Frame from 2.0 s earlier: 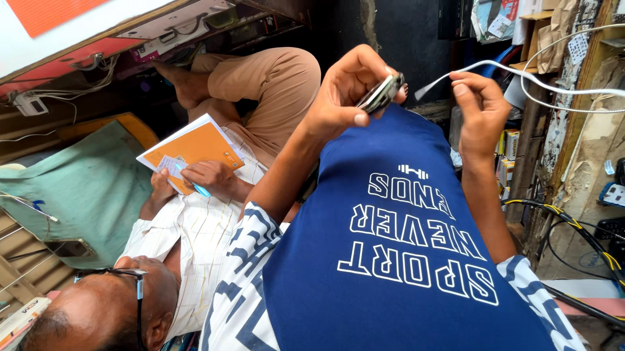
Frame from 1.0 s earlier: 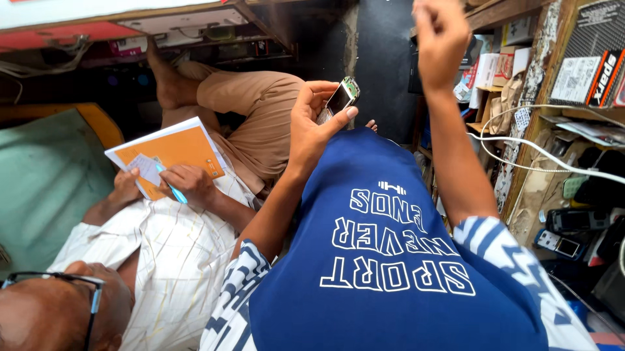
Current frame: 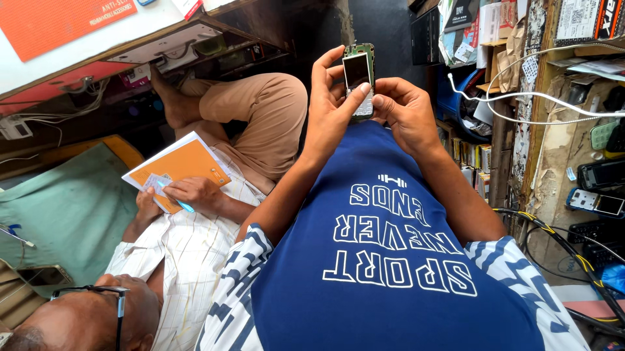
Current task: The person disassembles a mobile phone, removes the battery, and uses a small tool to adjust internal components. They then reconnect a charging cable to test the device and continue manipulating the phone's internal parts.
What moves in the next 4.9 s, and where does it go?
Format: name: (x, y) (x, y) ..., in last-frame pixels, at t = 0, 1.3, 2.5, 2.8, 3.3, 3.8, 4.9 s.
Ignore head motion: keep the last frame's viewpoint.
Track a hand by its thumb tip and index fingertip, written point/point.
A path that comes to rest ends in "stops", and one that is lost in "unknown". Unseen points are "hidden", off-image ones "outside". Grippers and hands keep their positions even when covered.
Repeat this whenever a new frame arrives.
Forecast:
green phone circuit board with screen: (359, 82) hidden hidden hidden hidden hidden (270, 28)
black phone back housing: hidden (318, 90) (317, 73) (319, 74) (317, 74) (309, 75) hidden
black tweezers: hidden hidden (371, 101) (366, 114) (365, 88) (328, 70) hidden
left hand: (368, 87)/(342, 46) (306, 72)/(328, 44) (290, 54)/(316, 27) (290, 58)/(316, 32) (293, 55)/(312, 32) (293, 64)/(301, 44) (289, 13)/(251, 7)
right hand: (378, 96)/(372, 84) outside (352, 103)/(367, 93) (346, 108)/(362, 105) (348, 96)/(349, 90) (328, 99)/(324, 82) unknown

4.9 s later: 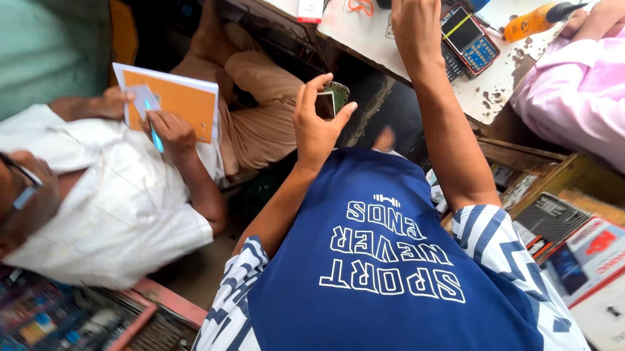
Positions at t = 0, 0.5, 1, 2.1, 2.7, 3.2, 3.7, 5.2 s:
green phone circuit board with screen: (330, 102) (342, 119) (336, 110) (335, 106) (335, 104) (348, 112) (351, 113) (303, 101)
black tweezers: hidden hidden (404, 145) (379, 139) (389, 149) (393, 137) (397, 139) (348, 37)
left hand: (352, 106)/(331, 77) (363, 117)/(327, 82) (356, 118)/(330, 67) (356, 109)/(339, 61) (357, 109)/(336, 61) (364, 120)/(350, 68) (366, 124)/(356, 71) (310, 102)/(306, 62)

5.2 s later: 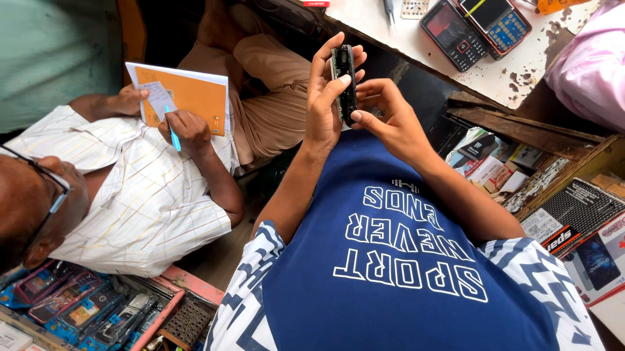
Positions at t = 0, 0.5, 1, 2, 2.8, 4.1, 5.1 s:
green phone circuit board with screen: (336, 80) (331, 77) (318, 138) (381, 154) (386, 156) stops
black phone back housing: (348, 85) (368, 79) outside stops
left hand: (344, 81)/(339, 36) (344, 79)/(334, 28) (304, 144)/(344, 82) (361, 147)/(409, 100) (366, 147)/(418, 92) (367, 145)/(417, 80) (368, 145)/(419, 80)
right hand: (356, 112)/(358, 92) (374, 98)/(377, 93) (382, 23)/outside (448, 130)/(430, 123) (454, 132)/(436, 126) stops

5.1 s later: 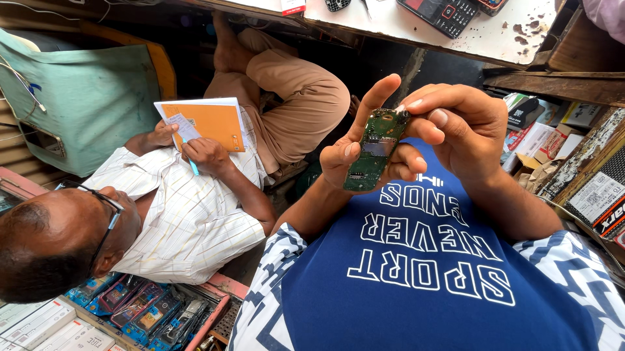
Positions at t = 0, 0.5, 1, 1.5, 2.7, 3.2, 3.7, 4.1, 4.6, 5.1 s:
green phone circuit board with screen: (376, 150) (376, 149) (375, 149) (375, 149) (372, 145) (386, 139) (388, 141) (387, 133) (430, 112) (434, 103)
right hand: (437, 115)/(420, 110) (436, 114)/(419, 110) (436, 114)/(419, 111) (436, 112)/(418, 110) (499, 58)/(497, 107) (487, 74)/(485, 113) (468, 90)/(466, 127) (454, 117)/(466, 144) (502, 91)/(480, 93) (469, 99)/(452, 81)

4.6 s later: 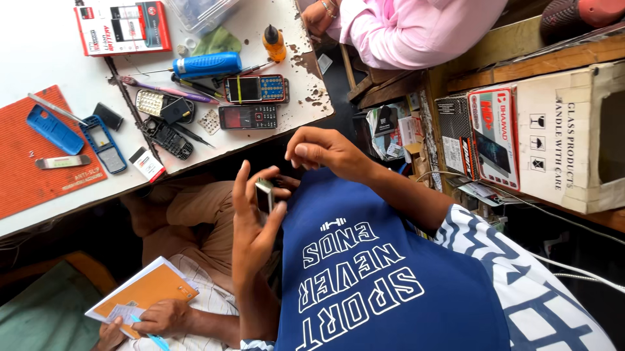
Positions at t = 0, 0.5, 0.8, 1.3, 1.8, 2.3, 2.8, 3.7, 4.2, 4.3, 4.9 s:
green phone circuit board with screen: (266, 198) (273, 183) (278, 186) (275, 181) (270, 181) (258, 184) (242, 187) (255, 173) (281, 163) (290, 158) (332, 148)
left hand: (280, 206)/(243, 162) (289, 181)/(252, 147) (302, 188)/(258, 148) (298, 193)/(257, 157) (247, 191)/(251, 159) (229, 196)/(244, 163) (219, 203)/(222, 173) (246, 198)/(231, 171) (292, 180)/(254, 141) (297, 177)/(282, 138) (329, 155)/(339, 138)
right hand: (299, 151)/(292, 158) (292, 164)/(274, 160) (291, 162)/(278, 158) (288, 155)/(276, 151) (284, 171)/(271, 156) (278, 197)/(274, 194) (279, 199)/(271, 185) (288, 185)/(272, 146) (307, 170)/(294, 146) (311, 168)/(299, 143) (343, 159)/(349, 129)

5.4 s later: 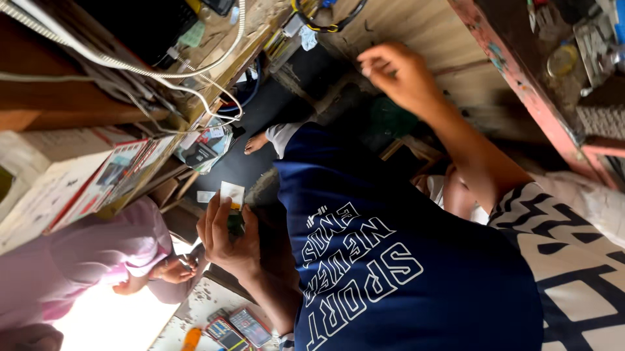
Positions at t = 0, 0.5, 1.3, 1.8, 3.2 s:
green phone circuit board with screen: (233, 213) (243, 219) (175, 254) (121, 320) (103, 274)
left hand: (244, 206)/(226, 198) (255, 212)/(237, 207) (194, 244)/(139, 242) (129, 302)/(85, 323) (101, 261)/(90, 286)
right hand: (364, 72)/(359, 58) (400, 32)/(396, 24) (290, 109)/(284, 101) (108, 222)/(117, 216) outside

